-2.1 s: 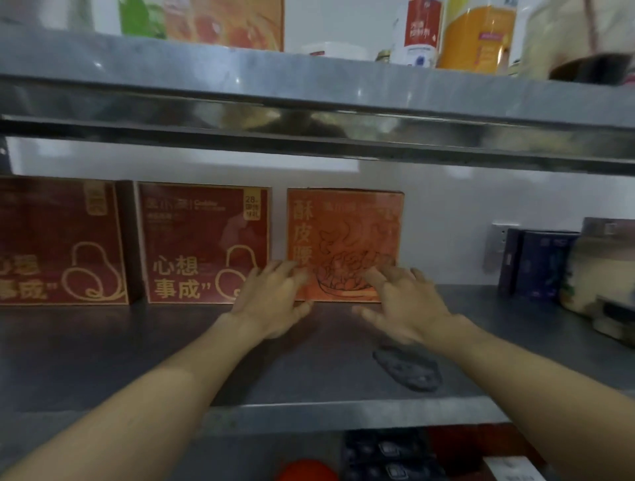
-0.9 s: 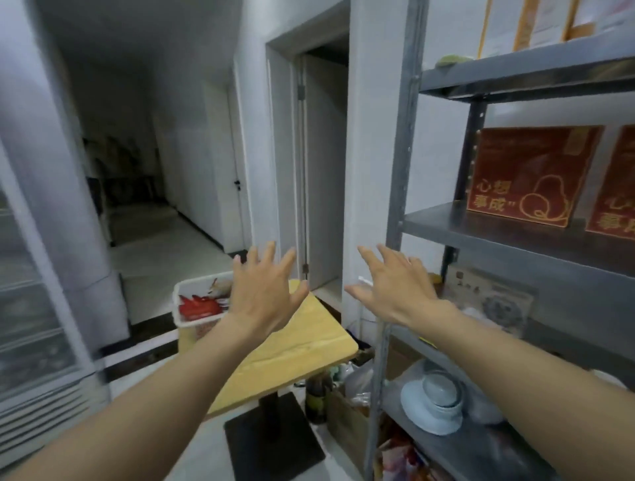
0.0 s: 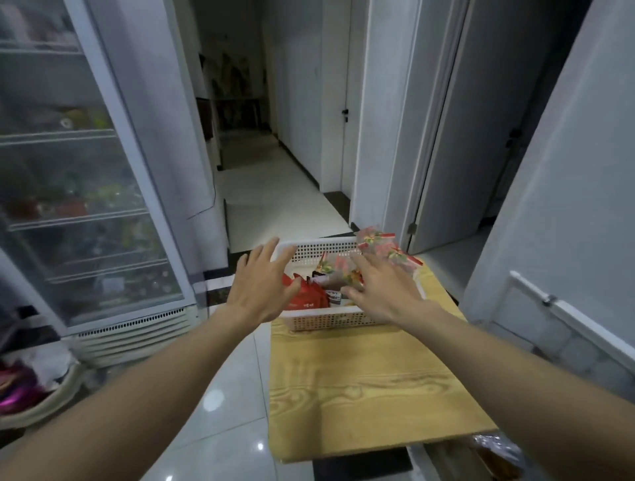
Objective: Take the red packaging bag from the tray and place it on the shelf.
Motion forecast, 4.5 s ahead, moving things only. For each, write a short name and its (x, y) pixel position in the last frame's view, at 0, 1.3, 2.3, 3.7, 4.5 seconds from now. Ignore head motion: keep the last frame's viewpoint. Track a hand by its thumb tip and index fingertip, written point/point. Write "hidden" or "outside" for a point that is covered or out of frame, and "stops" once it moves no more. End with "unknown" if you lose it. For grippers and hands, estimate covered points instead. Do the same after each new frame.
red chestnut snack bag: (303, 295) (295, 284) (331, 209) hidden outside
red chestnut snack bag: (316, 291) (311, 272) (379, 201) hidden outside
left hand: (302, 274)/(295, 241) (291, 271)/(292, 267) (328, 177)/(333, 165) unknown
right hand: (342, 284)/(350, 254) (323, 275)/(310, 272) (404, 174)/(394, 171) unknown

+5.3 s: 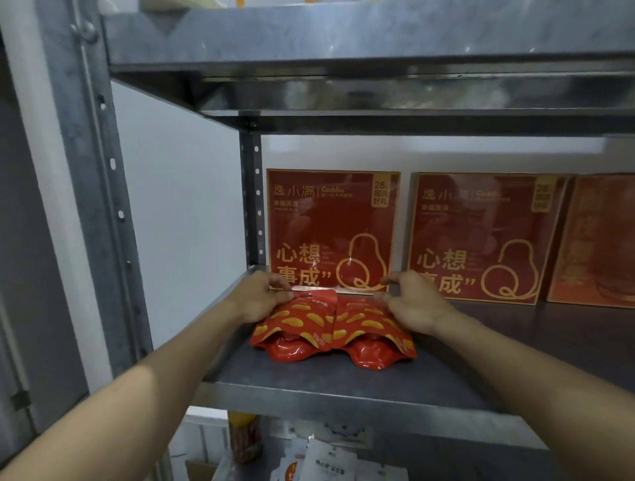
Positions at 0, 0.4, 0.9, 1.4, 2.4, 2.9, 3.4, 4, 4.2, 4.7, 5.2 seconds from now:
red chestnut snack bag: (296, 324) (296, 344) stops
left hand: (296, 289)/(294, 289) (298, 301)/(288, 263) (11, 467)/(8, 368) unknown
right hand: (373, 290)/(379, 278) (336, 304)/(349, 257) (112, 453)/(177, 335) unknown

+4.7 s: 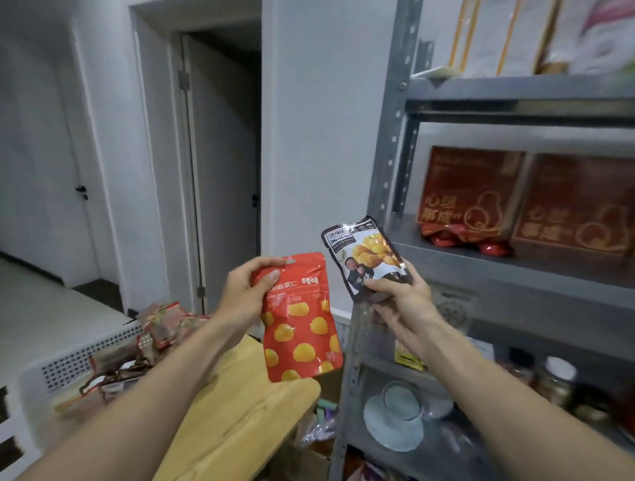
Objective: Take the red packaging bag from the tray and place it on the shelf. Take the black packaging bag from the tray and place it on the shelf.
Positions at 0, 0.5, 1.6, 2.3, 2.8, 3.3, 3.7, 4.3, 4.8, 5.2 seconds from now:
red chestnut snack bag: (299, 317) (457, 251) (457, 236) (460, 233) (469, 229) stops
black chestnut snack bag: (365, 258) (550, 238) (550, 241) (546, 241) (547, 245) stops
left hand: (275, 268)/(283, 262) (442, 207)/(446, 205) (460, 216)/(463, 215) (465, 212)/(467, 213) (483, 213)/(468, 199) (341, 255)/(327, 224) (121, 345)/(113, 310) (113, 388)/(109, 362) (126, 397)/(127, 389) (119, 385)/(119, 370)
right hand: (360, 286)/(373, 260) (541, 254)/(550, 236) (532, 250)/(556, 239) (530, 245)/(547, 245) (514, 236)/(530, 207) (363, 270)/(376, 229) (182, 343)/(195, 299) (156, 368)/(155, 359) (167, 374)/(153, 377) (148, 353)/(137, 353)

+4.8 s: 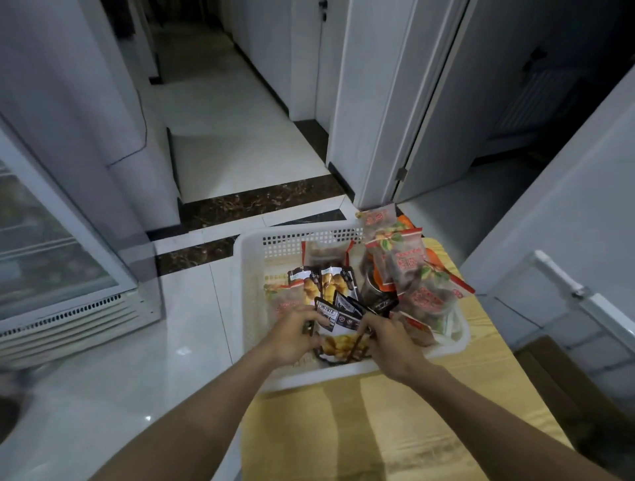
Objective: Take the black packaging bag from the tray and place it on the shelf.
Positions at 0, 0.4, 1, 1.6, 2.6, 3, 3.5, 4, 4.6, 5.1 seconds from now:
black chestnut snack bag: (335, 334) (328, 317) (337, 304) outside hidden hidden hidden hidden hidden hidden
black chestnut snack bag: (357, 319) (358, 313) (411, 297) outside hidden hidden hidden hidden hidden hidden
left hand: (326, 343)/(329, 328) (323, 327)/(327, 306) (322, 304)/(329, 281) outside unknown
right hand: (379, 344)/(361, 339) (365, 304)/(353, 298) (452, 262)/(427, 257) outside unknown

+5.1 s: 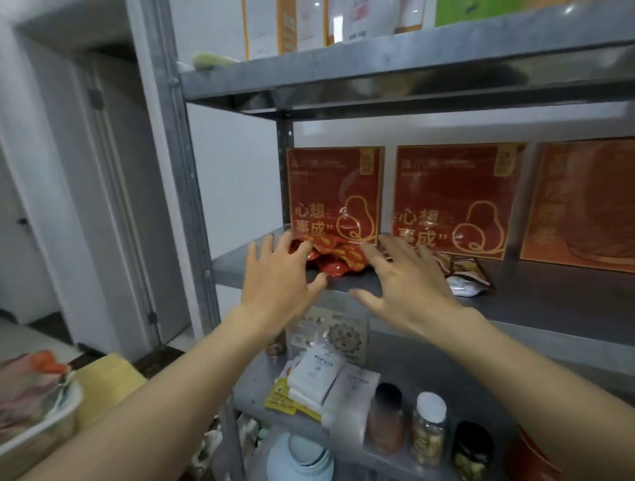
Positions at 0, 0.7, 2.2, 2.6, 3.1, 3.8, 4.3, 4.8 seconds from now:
left hand: (327, 270)/(313, 239) outside outside outside outside outside outside outside
right hand: (348, 283)/(362, 234) outside outside outside outside outside outside outside

